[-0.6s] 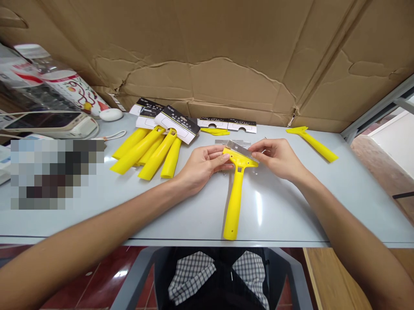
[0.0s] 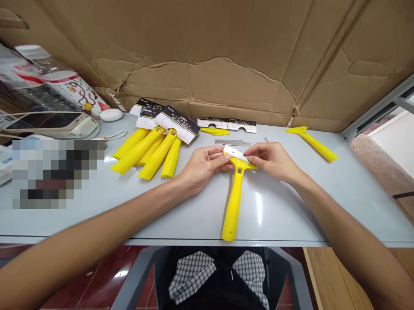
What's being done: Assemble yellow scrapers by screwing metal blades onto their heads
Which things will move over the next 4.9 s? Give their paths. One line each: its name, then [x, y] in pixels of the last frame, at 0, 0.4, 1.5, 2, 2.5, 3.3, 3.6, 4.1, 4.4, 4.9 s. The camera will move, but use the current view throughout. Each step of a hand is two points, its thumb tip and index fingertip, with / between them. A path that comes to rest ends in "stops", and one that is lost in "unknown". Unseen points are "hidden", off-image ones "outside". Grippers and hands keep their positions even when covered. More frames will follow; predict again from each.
yellow scraper handle: [235, 195] [235, 193] [234, 193] [234, 192] [236, 192] [234, 194] [237, 189] [246, 181] stops
metal scraper blade: [236, 154] [237, 154] [235, 153] [235, 152] [235, 151] [234, 151] [236, 149] [245, 145] stops
left hand: [235, 155]/[236, 152] [234, 155]/[230, 144] [225, 152]/[221, 143] [223, 151]/[220, 143] [224, 151]/[221, 143] [225, 150]/[222, 144] [222, 146]/[217, 139] [214, 153]/[218, 151] [212, 159]/[220, 160] [211, 160]/[219, 160]
right hand: [249, 160]/[244, 158] [248, 160]/[245, 157] [243, 158]/[246, 155] [244, 156]/[245, 161] [243, 156]/[246, 161] [241, 159]/[247, 162] [246, 156]/[250, 159] [252, 151]/[257, 154] stops

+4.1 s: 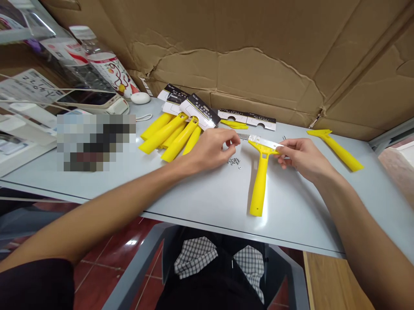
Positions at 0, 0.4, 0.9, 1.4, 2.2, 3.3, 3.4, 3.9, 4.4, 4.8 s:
yellow clamp plate: [235, 124] [235, 124] [235, 124] [238, 129] [243, 136] [251, 136] [254, 140] [258, 145] [261, 141] [262, 146]
left hand: [232, 146]/[237, 145] [230, 151]/[237, 153] [228, 152]/[235, 153] unknown

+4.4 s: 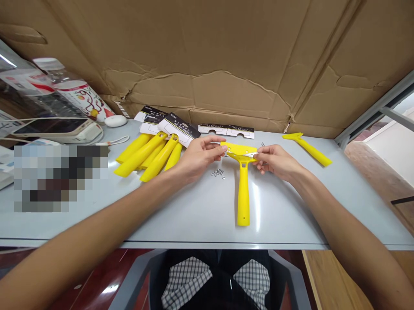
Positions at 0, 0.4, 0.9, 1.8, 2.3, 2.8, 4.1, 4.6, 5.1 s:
yellow clamp plate: [240, 150] [242, 154] [242, 155] [241, 155] [241, 155] [241, 155] [240, 158] stops
right hand: [251, 158]/[254, 160] [251, 158]/[253, 159] [251, 159]/[252, 160] [251, 151]/[257, 152] [253, 154]/[255, 152] [253, 156]/[254, 152] [249, 157]/[249, 159] stops

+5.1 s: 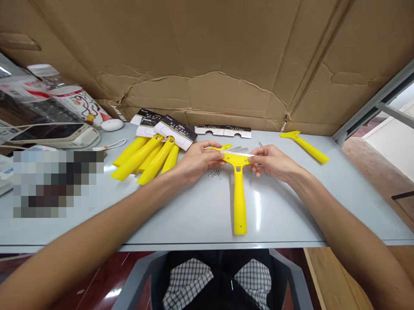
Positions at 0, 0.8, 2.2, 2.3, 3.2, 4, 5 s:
left hand: [225, 155]/[220, 147] [210, 167]/[216, 166] [205, 174]/[214, 174] [205, 174]/[214, 173] [221, 162]/[220, 161] [219, 152]/[224, 150] [216, 154]/[222, 154]

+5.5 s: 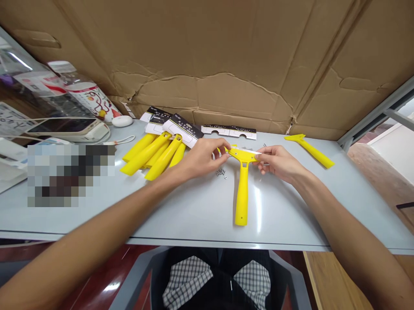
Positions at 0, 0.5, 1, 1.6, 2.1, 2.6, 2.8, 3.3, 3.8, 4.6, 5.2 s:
yellow scraper handle: [243, 187] [235, 182] [236, 178] [227, 167] [229, 162] [213, 168] [213, 166] [212, 161] [218, 177] [222, 183] [224, 187]
metal scraper blade: [245, 150] [246, 146] [247, 145] [246, 145] [244, 147] [240, 132] [238, 131] [224, 127] [229, 141] [234, 144] [236, 147]
yellow clamp plate: [245, 156] [244, 152] [245, 150] [242, 150] [240, 152] [236, 138] [235, 137] [222, 133] [227, 147] [233, 151] [235, 153]
left hand: [229, 156]/[231, 154] [245, 172]/[241, 152] [234, 154]/[233, 152] [231, 168]/[238, 143] [233, 166]/[236, 147] [234, 157]/[231, 155] [232, 153]/[227, 151] [226, 146]/[221, 146] [233, 160]/[228, 161] [239, 168]/[231, 169] [244, 173]/[235, 174]
right hand: [252, 158]/[254, 159] [250, 155]/[253, 158] [252, 154]/[255, 155] [247, 159]/[253, 160] [244, 162]/[250, 160] [246, 159]/[247, 164] [245, 168]/[243, 171] [229, 175]/[223, 173] [240, 171]/[234, 175] [249, 153]/[250, 151] [248, 158]/[248, 155]

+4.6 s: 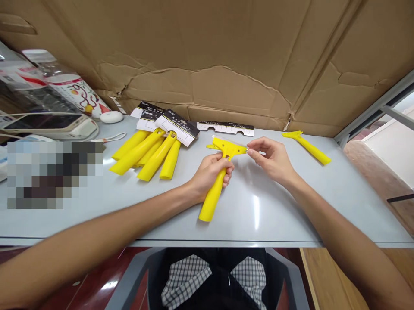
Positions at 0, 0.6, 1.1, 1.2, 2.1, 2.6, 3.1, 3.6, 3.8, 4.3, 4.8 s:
left hand: [235, 165]/[228, 166] [241, 170]/[232, 172] [241, 172]/[233, 173] [241, 172]/[233, 173] [240, 172]/[233, 173] [237, 171]/[233, 172] [237, 171]/[233, 172] [237, 172]/[231, 174] [237, 170]/[232, 171] [234, 168]/[228, 169] [234, 167]/[227, 168]
right hand: [246, 150]/[247, 148] [245, 155]/[245, 152] [246, 156]/[242, 154] [246, 155]/[242, 154] [247, 156]/[243, 154] [247, 156]/[243, 154] [245, 156]/[244, 151] [245, 154]/[245, 150] [257, 143]/[257, 142] [266, 158]/[270, 152] [268, 158]/[267, 156]

